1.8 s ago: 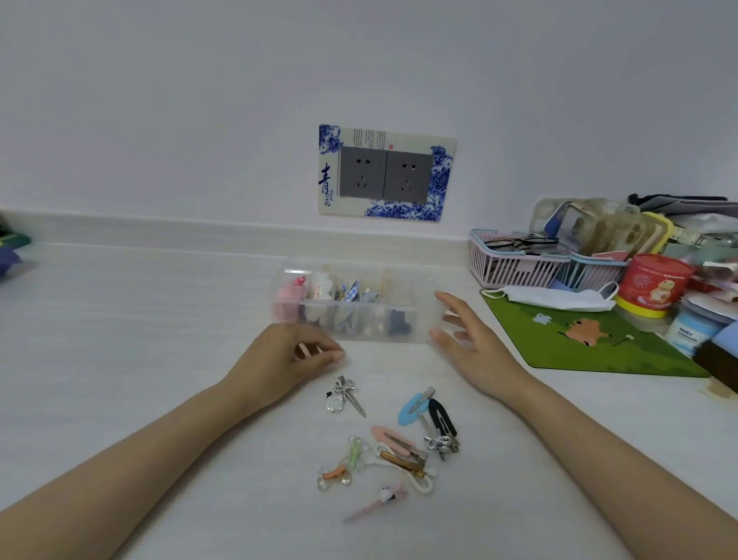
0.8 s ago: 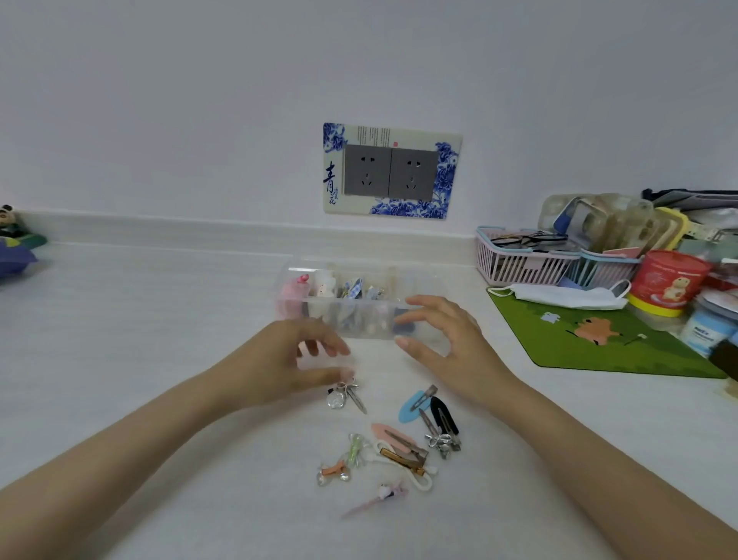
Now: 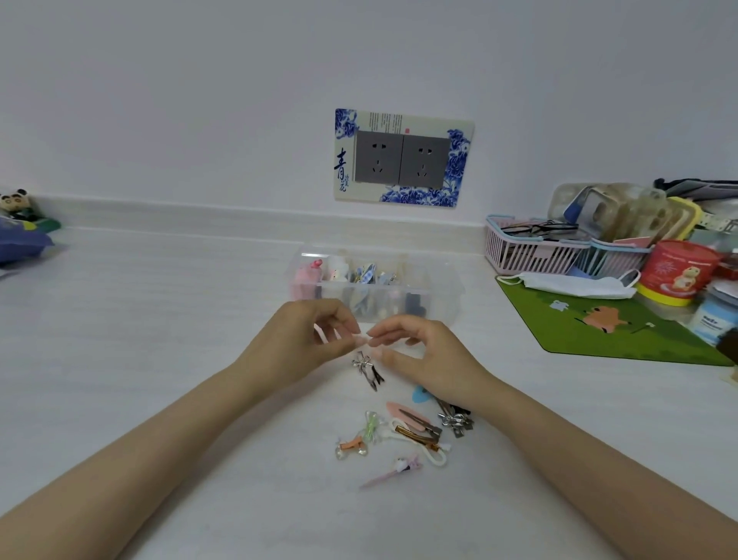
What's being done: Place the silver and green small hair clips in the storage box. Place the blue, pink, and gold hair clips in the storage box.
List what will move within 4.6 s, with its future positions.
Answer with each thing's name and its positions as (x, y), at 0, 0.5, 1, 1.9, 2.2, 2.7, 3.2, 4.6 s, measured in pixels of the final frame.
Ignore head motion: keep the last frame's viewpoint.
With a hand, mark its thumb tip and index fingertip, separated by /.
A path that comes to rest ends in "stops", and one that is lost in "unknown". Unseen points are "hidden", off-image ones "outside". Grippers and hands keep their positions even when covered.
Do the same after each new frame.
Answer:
silver bow hair clip: (367, 367) (364, 361) (367, 373) (363, 356) (363, 356) (363, 356) (363, 356) (353, 352)
small orange hair clip: (351, 446) (351, 446) (351, 446) (369, 426) (358, 403) (371, 293) hidden hidden
small green hair clip: (371, 426) (371, 426) (371, 426) (371, 426) (371, 426) (413, 351) (422, 348) hidden
left hand: (365, 340)/(357, 339) (368, 433)/(378, 398) (373, 364)/(371, 370) (372, 436)/(363, 403) (363, 411)/(354, 398) (372, 298)/(361, 296) (403, 269)/(398, 259) (361, 358)/(359, 347)
right hand: (370, 351)/(366, 336) (376, 374)/(372, 361) (389, 361)/(385, 356) (401, 352)/(397, 352) (388, 377)/(388, 372) (408, 352)/(408, 346) (419, 343)/(418, 338) (429, 278)/(430, 272)

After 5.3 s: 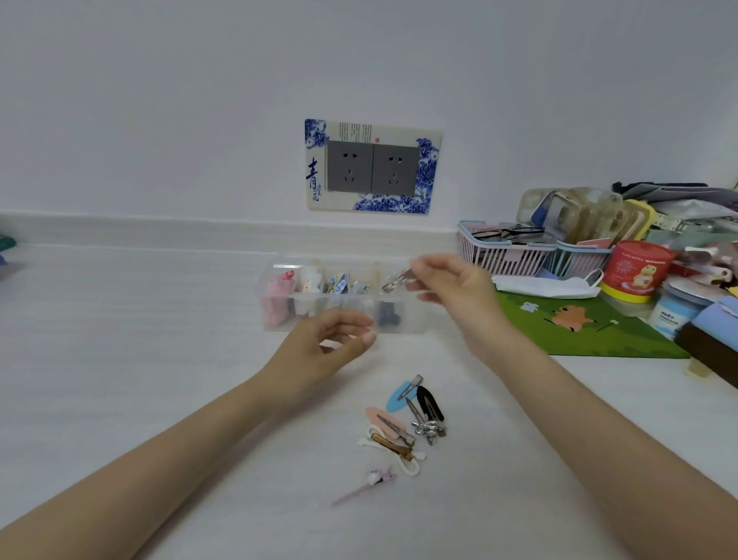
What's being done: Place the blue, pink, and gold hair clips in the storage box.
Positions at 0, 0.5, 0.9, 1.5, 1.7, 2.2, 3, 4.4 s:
blue flat hair clip: (402, 395) (402, 395) (407, 391) (417, 295) (421, 269) hidden hidden hidden
peach-pink flat hair clip: (387, 425) (387, 425) (387, 425) (387, 425) (387, 425) (387, 425) (382, 405) hidden
gold hair clip with white bow: (391, 447) (391, 447) (391, 447) (391, 447) (391, 447) (391, 447) (391, 447) (386, 407)
left hand: (373, 336)/(374, 326) (391, 376)/(392, 363) (404, 401)/(398, 382) (383, 354)/(383, 356) (369, 353)/(370, 355) (384, 409)/(385, 395) (370, 396)/(366, 391) (377, 410)/(371, 397)
right hand: (413, 268)/(412, 264) (424, 272)/(424, 269) (413, 369)/(424, 377) (424, 275)/(427, 269) (424, 251)/(425, 247) (414, 341)/(412, 340) (393, 403)/(402, 397) (416, 290)/(412, 285)

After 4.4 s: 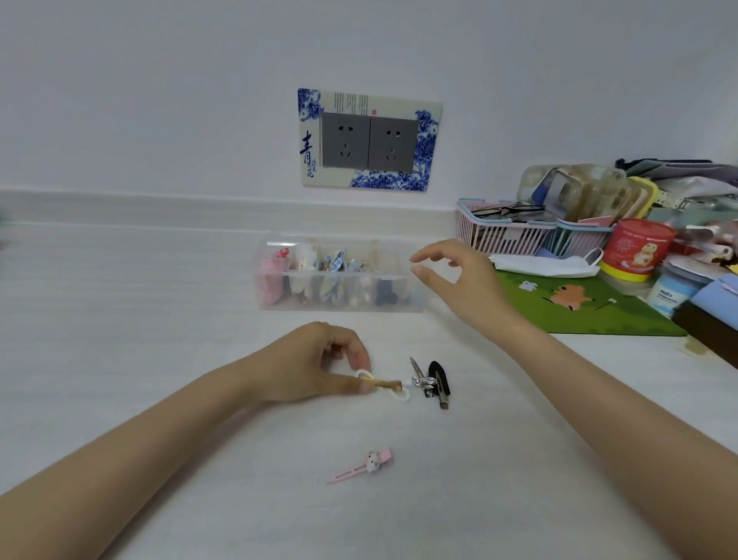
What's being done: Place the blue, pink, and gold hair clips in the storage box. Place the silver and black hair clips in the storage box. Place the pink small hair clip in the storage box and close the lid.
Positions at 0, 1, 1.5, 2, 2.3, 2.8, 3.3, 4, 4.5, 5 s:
gold hair clip with white bow: (384, 384) (416, 262) hidden hidden hidden hidden hidden hidden hidden hidden
silver bow hair clip: (422, 380) (422, 380) (426, 374) (397, 340) (426, 275) hidden hidden hidden hidden hidden
black flat hair clip: (439, 382) (439, 382) (439, 382) (439, 382) (439, 382) (439, 382) (373, 349) (427, 245) hidden hidden
slim pink hair clip with white cat charm: (364, 466) (364, 466) (364, 466) (364, 466) (364, 466) (364, 466) (364, 466) (364, 466) (364, 466) (368, 354)
left hand: (375, 387)/(369, 374) (377, 349)/(381, 333) (402, 381)/(421, 354) (381, 344)/(379, 349) (384, 336)/(390, 333) (416, 376)/(440, 344) (362, 343)/(366, 342) (366, 328)/(370, 338) (380, 476)/(385, 423) (382, 353)/(362, 347)
right hand: (414, 267)/(410, 262) (415, 243)/(408, 240) (442, 288)/(433, 278) (390, 343)/(385, 332) (416, 274)/(414, 264) (434, 241)/(428, 234) (401, 314)/(396, 315) (422, 226)/(426, 226) (423, 292)/(422, 290) (368, 334)/(370, 331)

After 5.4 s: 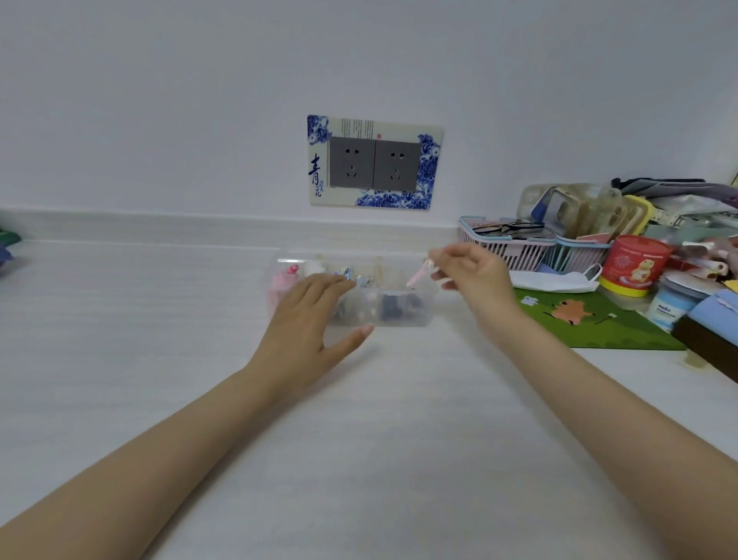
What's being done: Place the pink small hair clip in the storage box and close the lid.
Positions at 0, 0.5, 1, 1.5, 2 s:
clear storage box lid with yellow handle: (354, 264) (354, 264) (352, 241) (352, 267) (351, 267)
left hand: (367, 326)/(355, 285) (327, 282)/(304, 251) (296, 218)/(291, 245) (294, 262)/(288, 259) (330, 322)/(316, 268)
right hand: (429, 254)/(437, 255) (414, 257)/(415, 249) (415, 233)/(406, 250) (417, 272)/(413, 265) (397, 311)/(399, 264)

